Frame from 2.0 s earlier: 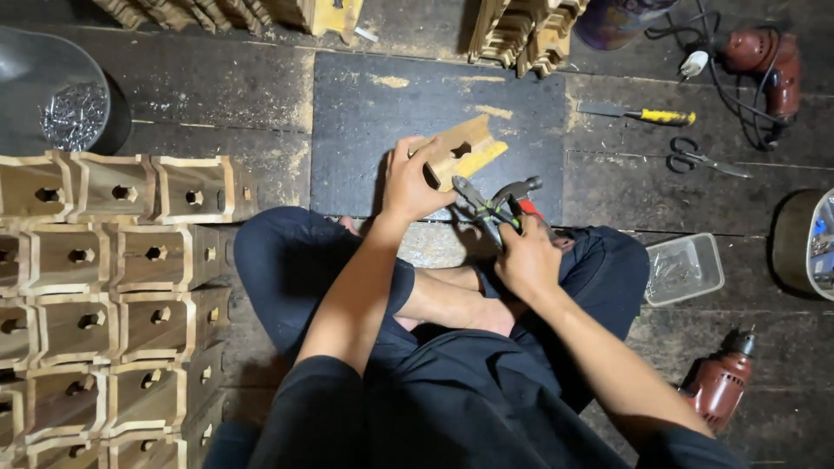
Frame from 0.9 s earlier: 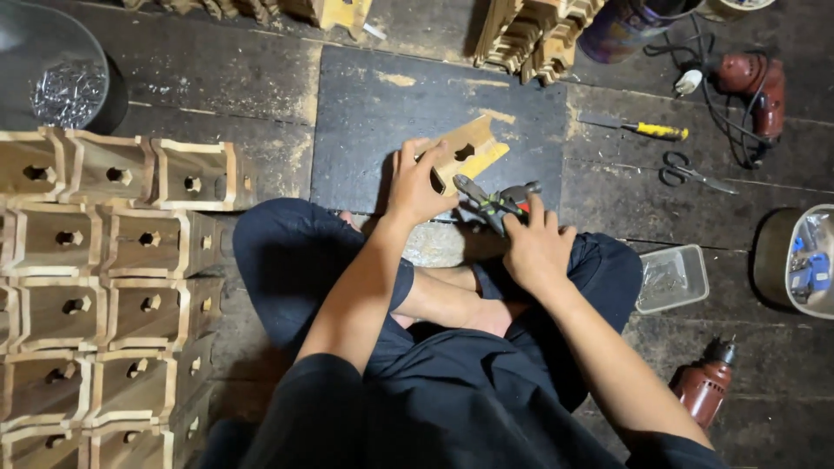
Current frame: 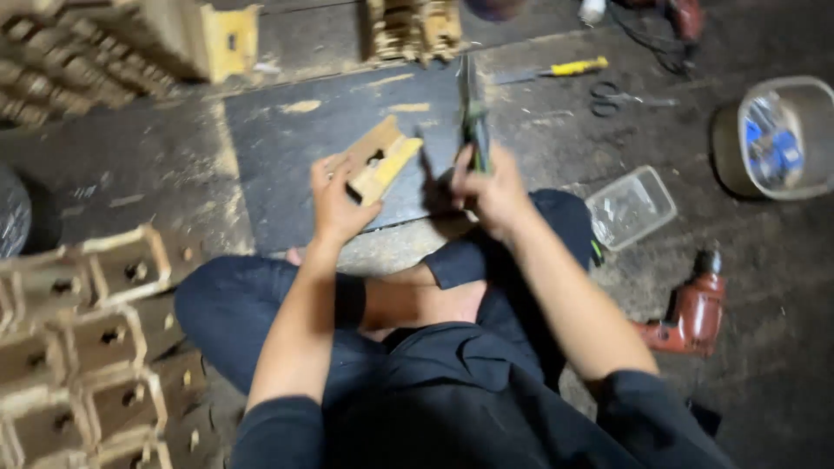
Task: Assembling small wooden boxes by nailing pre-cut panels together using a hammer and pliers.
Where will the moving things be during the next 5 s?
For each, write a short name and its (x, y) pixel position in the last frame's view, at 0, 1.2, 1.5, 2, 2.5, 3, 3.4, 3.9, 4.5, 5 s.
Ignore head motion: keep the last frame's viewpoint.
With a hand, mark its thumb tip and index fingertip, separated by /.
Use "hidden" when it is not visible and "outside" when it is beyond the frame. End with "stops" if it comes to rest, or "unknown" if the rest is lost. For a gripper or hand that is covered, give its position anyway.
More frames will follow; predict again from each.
small wooden box with cut-out holes: (378, 159) (398, 163) (401, 164) (400, 163) (395, 160) (397, 160) (399, 161) (389, 163) (389, 158) (400, 144)
green and black pliers: (474, 124) (556, 135) stops
claw hammer with red and black handle: (446, 189) (446, 189) (446, 189) (446, 189) (446, 189) (446, 189) (446, 189) (446, 189) (446, 189) (472, 170)
left hand: (377, 204)/(353, 161) (392, 216)/(379, 165) (386, 213)/(382, 165) (391, 213)/(383, 164) (390, 210)/(382, 160) (388, 210)/(382, 160) (387, 208)/(358, 142) (390, 204)/(357, 138) (396, 192)/(361, 143) (393, 183)/(370, 144)
right hand: (453, 185)/(454, 175) (613, 215)/(614, 196) (642, 190)/(639, 186) (436, 179)/(422, 179) (402, 186)/(390, 154) (406, 194)/(388, 168) (402, 192)/(396, 190) (391, 187)/(366, 145) (399, 177)/(385, 156) (481, 197)/(493, 189)

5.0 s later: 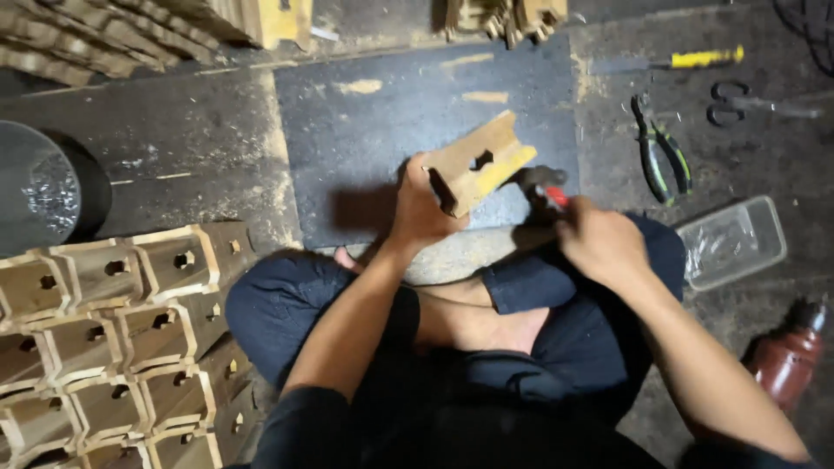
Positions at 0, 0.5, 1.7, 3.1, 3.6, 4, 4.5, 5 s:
small wooden box with cut-out holes: (478, 163) (482, 162) (479, 163) (480, 165) (485, 161) (489, 161) (494, 172) (488, 174)
claw hammer with red and black handle: (555, 197) (523, 223) (556, 220) (531, 233) (519, 253) stops
left hand: (464, 208)/(443, 159) (475, 206)/(439, 150) (467, 215)/(430, 156) (470, 221)/(432, 158) (477, 205)/(472, 150) (492, 204)/(475, 171) (495, 201)/(483, 173) (480, 218)/(481, 166)
right hand: (559, 227)/(574, 216) (523, 253)/(516, 215) (554, 254)/(564, 223) (531, 263)/(534, 242) (522, 282)/(534, 257) (718, 250)/(731, 243) (686, 263)/(693, 252) (708, 253)/(711, 249)

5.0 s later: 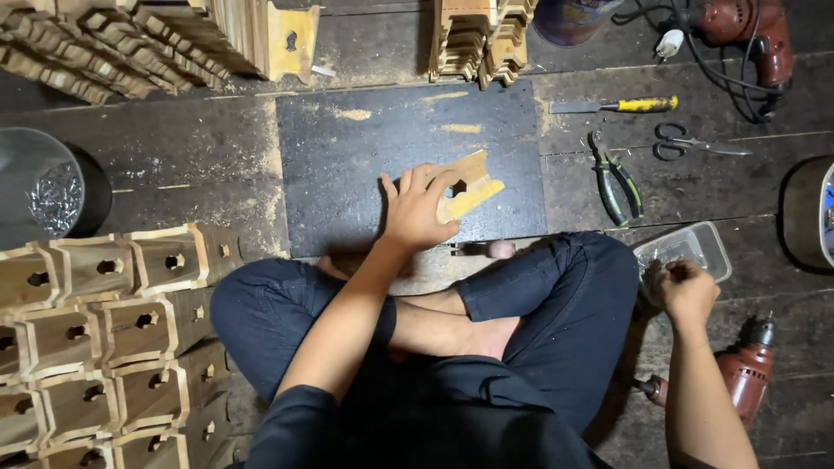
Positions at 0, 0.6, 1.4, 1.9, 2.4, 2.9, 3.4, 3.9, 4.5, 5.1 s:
claw hammer with red and black handle: (480, 249) (480, 249) (480, 249) (480, 249) (473, 260) (542, 222) (511, 218) (501, 218) (540, 214) (499, 221)
left hand: (455, 225)/(456, 179) (453, 224)/(456, 177) (454, 223)/(454, 174) (456, 224)/(454, 175) (457, 225)/(456, 189) (463, 220)/(471, 207) (459, 221)/(463, 214) (461, 221)/(460, 190) stops
right hand: (665, 271)/(668, 268) (694, 244)/(696, 248) (472, 203)/(479, 204) (469, 207)/(474, 205) (475, 282)/(484, 248) (545, 257)/(552, 222) (509, 246)/(516, 211) (499, 247)/(503, 216) (533, 243)/(549, 208) (504, 248)/(505, 223)

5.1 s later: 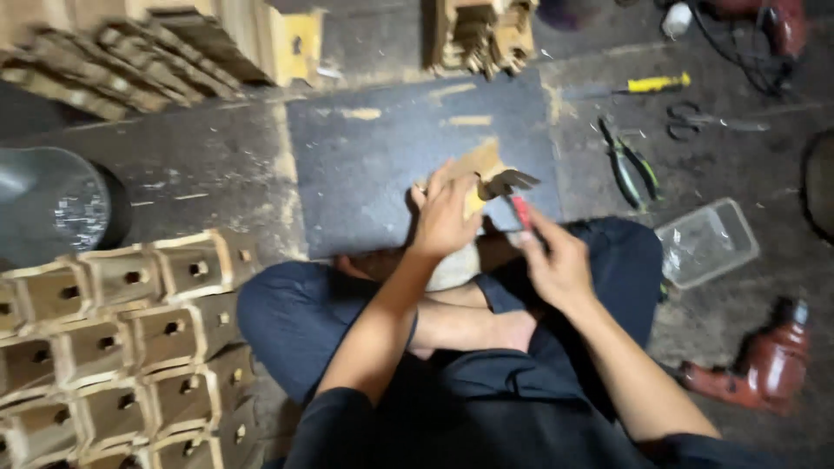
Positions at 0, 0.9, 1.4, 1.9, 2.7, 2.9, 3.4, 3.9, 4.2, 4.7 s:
small wooden box with cut-out holes: (476, 173) (477, 174) (474, 173) (477, 174) (480, 175) (477, 173) (443, 185) (462, 167) (462, 168) (467, 177)
claw hammer with red and black handle: (519, 208) (545, 202) (523, 206) (561, 206) (522, 217) (518, 215) (527, 213) (527, 227) stops
left hand: (479, 216)/(475, 181) (479, 212)/(475, 177) (481, 213)/(477, 178) (479, 214)/(474, 179) (479, 217)/(473, 182) (479, 211)/(474, 174) (410, 204)/(427, 192) (480, 198)/(474, 145) (460, 219)/(468, 153) (441, 220)/(456, 168)
right hand: (525, 236)/(525, 211) (537, 231)/(547, 202) (529, 236)/(526, 215) (563, 236)/(572, 207) (526, 243)/(525, 217) (521, 238)/(521, 213) (537, 238)/(540, 227) (655, 249)/(673, 241) (689, 254)/(690, 242) (679, 249)/(687, 244)

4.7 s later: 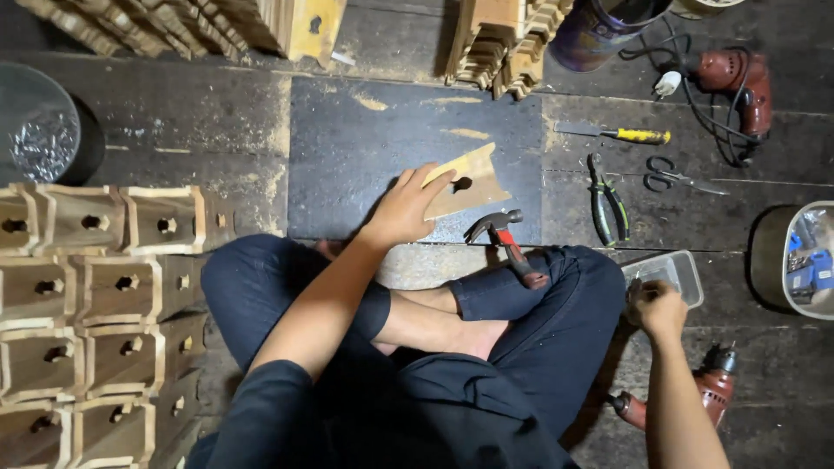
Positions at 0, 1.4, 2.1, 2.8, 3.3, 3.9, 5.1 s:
small wooden box with cut-out holes: (461, 184) (472, 184) (468, 178) (474, 175) (458, 186) (463, 183) (480, 127)
left hand: (428, 220)/(452, 173) (439, 221)/(450, 167) (438, 217)/(450, 163) (439, 217)/(451, 164) (443, 218)/(449, 181) (442, 213)/(449, 179) (443, 118)/(451, 125)
right hand: (636, 289)/(643, 286) (474, 210)/(461, 204) (456, 202)/(457, 203) (457, 199)/(453, 206) (464, 215)/(447, 164) (457, 208)/(458, 174) (468, 146)/(487, 128)

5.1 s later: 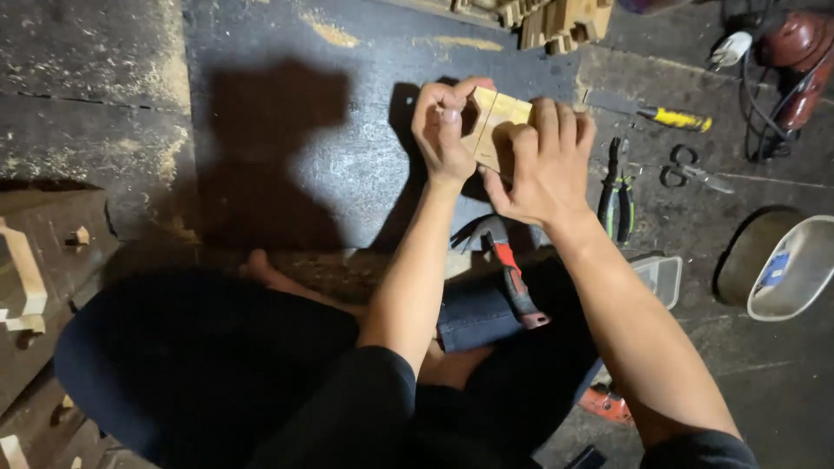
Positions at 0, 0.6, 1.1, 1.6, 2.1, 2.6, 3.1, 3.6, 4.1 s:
small wooden box with cut-out holes: (506, 133) (523, 122) (520, 116) (538, 124) (545, 124) (545, 121) (544, 120) (541, 117) (540, 115)
claw hammer with red and black handle: (506, 261) (506, 261) (506, 261) (506, 261) (567, 280) (558, 212) (527, 193) (558, 217) (549, 213)
left hand: (451, 112)/(456, 111) (487, 100)/(509, 71) (472, 99)/(469, 102) (469, 103)/(464, 110) (470, 102)/(469, 108) (466, 105)/(462, 104) (470, 100)/(466, 107) (468, 101)/(462, 111) (468, 96)/(463, 104)
right hand: (485, 167)/(515, 133) (499, 168)/(531, 135) (492, 155)/(527, 124) (501, 187)/(552, 138) (582, 317)/(610, 246) (562, 234)/(564, 216) (532, 213)/(528, 218) (549, 235)/(553, 214) (549, 232)/(544, 214)

